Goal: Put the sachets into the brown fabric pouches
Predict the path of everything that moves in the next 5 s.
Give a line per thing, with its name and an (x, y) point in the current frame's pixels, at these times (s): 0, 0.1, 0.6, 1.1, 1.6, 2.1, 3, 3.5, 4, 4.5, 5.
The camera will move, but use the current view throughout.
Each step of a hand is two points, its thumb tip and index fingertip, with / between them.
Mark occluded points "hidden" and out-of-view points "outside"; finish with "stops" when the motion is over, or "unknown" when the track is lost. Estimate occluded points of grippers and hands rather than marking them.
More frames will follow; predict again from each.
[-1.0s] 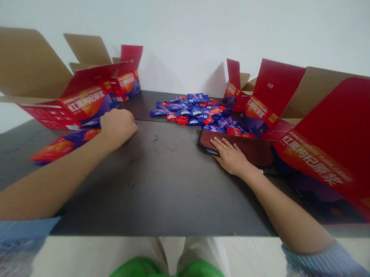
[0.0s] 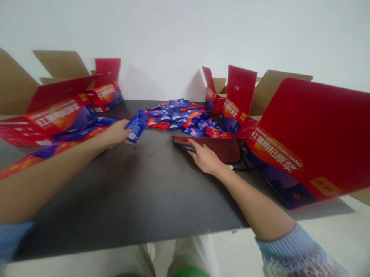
brown fabric pouch with black trim: (208, 148) (204, 149) (185, 152) (193, 147) (197, 144) (188, 152) (180, 156) (197, 150) (188, 149) (185, 153) (202, 149)
blue sachet: (136, 128) (144, 143) (156, 152) (169, 161) (171, 155) (167, 162) (167, 160) (168, 159) stops
left hand: (132, 133)/(136, 128) (139, 147)/(147, 140) (166, 146)/(178, 145) (170, 157)/(177, 150) (168, 159)/(174, 151) (168, 159)/(175, 153) (169, 150)/(177, 150) (167, 157)/(173, 152) (169, 159)/(175, 155) (170, 153)/(178, 152) (169, 158)/(175, 154)
right hand: (188, 152)/(187, 140) (189, 141)/(186, 143) (168, 174)/(159, 155) (176, 162)/(168, 149) (188, 144)/(183, 139) (174, 164)/(167, 150) (170, 176)/(158, 155) (178, 161)/(172, 148) (176, 156)/(172, 139) (169, 174)/(161, 154) (182, 155)/(179, 142)

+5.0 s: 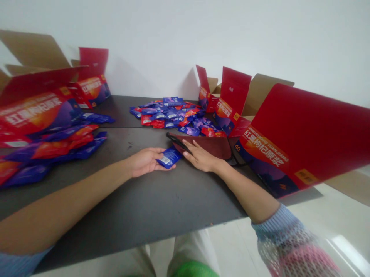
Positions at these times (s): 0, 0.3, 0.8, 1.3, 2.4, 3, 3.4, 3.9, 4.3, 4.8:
brown fabric pouch with black trim: (201, 148) (185, 153) (195, 148) (189, 148) (186, 148) (188, 150) (201, 144) (186, 155) (183, 155) (204, 147)
blue sachet: (169, 158) (164, 164) (169, 160) (168, 160) (169, 162) (167, 163) (170, 158) stops
left hand: (167, 157)/(173, 153) (170, 157)/(175, 154) (168, 157)/(175, 153) (166, 157)/(176, 153) (169, 158)/(175, 148) (167, 158)/(177, 152) (165, 158)/(176, 155) (169, 150)/(177, 147) (166, 154)/(176, 151) (165, 160)/(172, 155)
right hand: (181, 154)/(176, 141) (173, 169)/(162, 150) (177, 160)/(171, 145) (176, 162)/(167, 140) (183, 157)/(168, 148) (180, 163)/(163, 153) (196, 150)/(179, 149) (175, 172)/(162, 150) (188, 169)/(160, 165) (196, 153)/(180, 154)

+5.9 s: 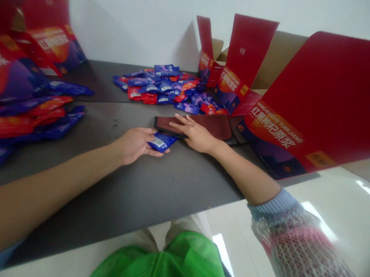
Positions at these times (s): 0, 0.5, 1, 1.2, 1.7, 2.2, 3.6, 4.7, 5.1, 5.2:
brown fabric pouch with black trim: (194, 127) (203, 124) (185, 132) (207, 127) (186, 127) (189, 130) (181, 142) (177, 136) (180, 133) (188, 129)
left hand: (159, 140)/(166, 134) (160, 138)/(169, 135) (161, 139)/(173, 130) (160, 139)/(170, 133) (161, 141)/(174, 133) (161, 142)/(173, 135) (161, 136)/(172, 133) (162, 130)/(172, 131) (164, 133)/(173, 131) (161, 138)/(173, 134)
right hand: (186, 137)/(169, 124) (199, 124)/(179, 110) (190, 140)/(165, 141) (199, 133)/(179, 130) (200, 137)/(172, 123) (199, 144)/(164, 138) (182, 160)/(154, 160) (172, 157)/(148, 139) (181, 151)/(154, 139) (184, 142)/(162, 132)

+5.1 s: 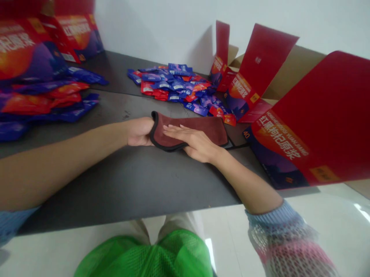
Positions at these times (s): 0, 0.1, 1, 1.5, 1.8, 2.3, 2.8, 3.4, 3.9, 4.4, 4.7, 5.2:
brown fabric pouch with black trim: (188, 132) (196, 129) (188, 134) (205, 125) (206, 121) (186, 131) (182, 139) (208, 125) (184, 123) (191, 132) (207, 126) (187, 126)
blue sachet: hidden (167, 142) (170, 139) (171, 138) (176, 137) (170, 143) (176, 127) (172, 139) (171, 141) (173, 150) (174, 137) (172, 140)
left hand: (172, 130)/(181, 129) (169, 134)/(180, 132) (174, 128)/(183, 127) (168, 133)/(178, 133) (170, 133)/(180, 135) (173, 132)/(183, 133) (169, 136)/(179, 135) (168, 135)/(176, 134) (169, 132)/(180, 132) (169, 134)/(180, 131) (169, 133)/(178, 135) (170, 130)/(180, 130)
right hand: (187, 149)/(163, 134) (191, 141)/(171, 129) (180, 154)/(159, 134) (199, 136)/(183, 124) (199, 122)/(191, 109) (181, 146)/(168, 124) (185, 154)/(167, 139) (201, 125)/(197, 128) (188, 130)/(179, 111) (191, 149)/(168, 136) (195, 135)/(182, 126) (192, 135)/(178, 116)

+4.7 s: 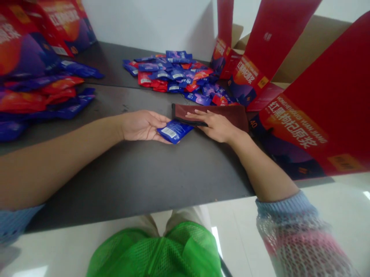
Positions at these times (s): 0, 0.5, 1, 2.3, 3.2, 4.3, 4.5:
brown fabric pouch with black trim: (209, 118) (188, 118) (196, 120) (213, 119) (195, 124) (188, 124) (194, 120)
blue sachet: (175, 131) (173, 134) (170, 137) (174, 133) (171, 138) (168, 137) (168, 137)
right hand: (196, 127)/(182, 118) (194, 127)/(177, 106) (195, 136)/(172, 122) (209, 128)/(185, 123) (183, 137)/(165, 126) (188, 140)/(166, 127) (195, 133)/(173, 120)

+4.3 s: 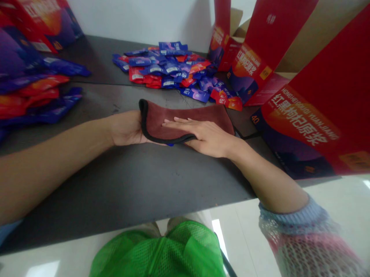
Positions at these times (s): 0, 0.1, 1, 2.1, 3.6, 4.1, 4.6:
brown fabric pouch with black trim: (185, 122) (192, 118) (177, 125) (179, 126) (173, 121) (206, 111) (188, 125)
blue sachet: (165, 137) (164, 137) hidden hidden hidden (171, 130) (162, 138)
right hand: (186, 139)/(160, 126) (193, 132)/(169, 119) (189, 141)/(155, 130) (178, 148)/(155, 127) (169, 150)/(151, 126) (186, 123)/(179, 107) (171, 144)/(156, 123)

